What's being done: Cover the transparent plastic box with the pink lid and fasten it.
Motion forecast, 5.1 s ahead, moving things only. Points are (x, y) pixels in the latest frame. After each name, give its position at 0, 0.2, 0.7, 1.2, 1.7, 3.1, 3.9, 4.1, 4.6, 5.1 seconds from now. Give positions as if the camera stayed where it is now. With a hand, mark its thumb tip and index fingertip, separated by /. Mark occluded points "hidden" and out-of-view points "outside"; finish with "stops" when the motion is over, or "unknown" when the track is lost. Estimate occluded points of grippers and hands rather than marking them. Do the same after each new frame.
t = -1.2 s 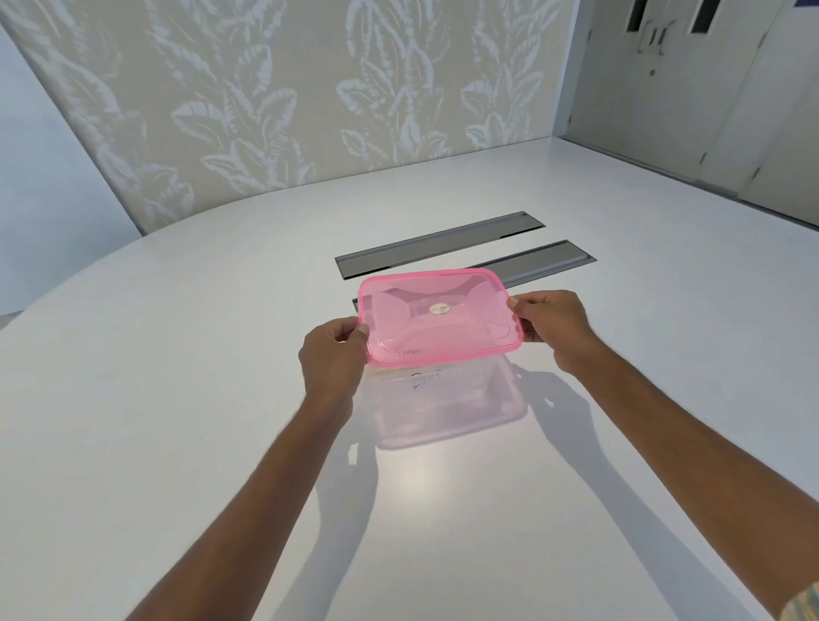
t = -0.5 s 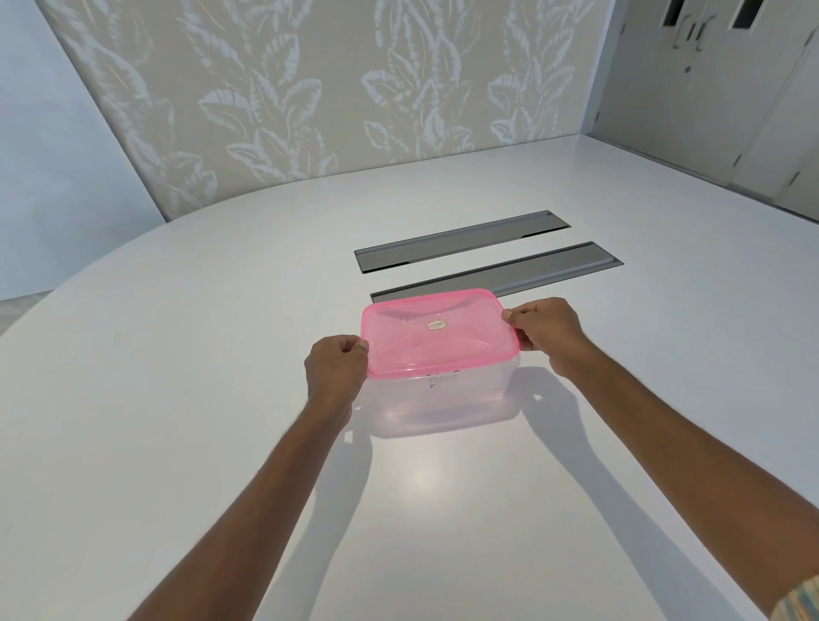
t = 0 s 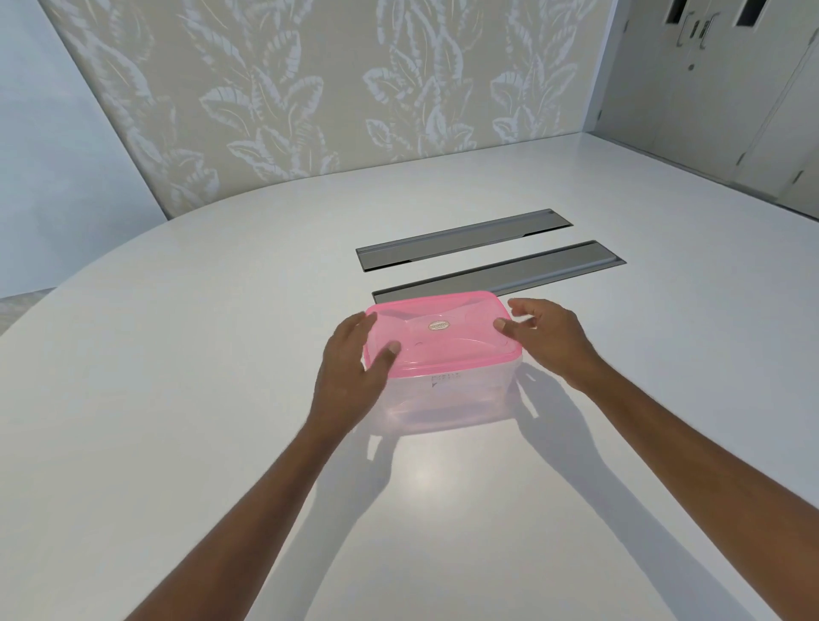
left hand: (394, 343)/(372, 316) (422, 402)/(400, 330) (399, 383)/(397, 340) (394, 381)/(396, 345) (397, 382)/(399, 345) (504, 370)/(493, 323) (502, 358)/(485, 315) (419, 304)/(404, 293) (373, 292)/(371, 334) (371, 290)/(371, 331)
right hand: (496, 322)/(509, 303) (490, 387)/(487, 318) (498, 368)/(494, 327) (497, 366)/(494, 330) (491, 373)/(494, 335) (504, 336)/(512, 365) (509, 325)/(521, 370) (505, 292)/(518, 334) (481, 277)/(490, 312) (492, 276)/(500, 302)

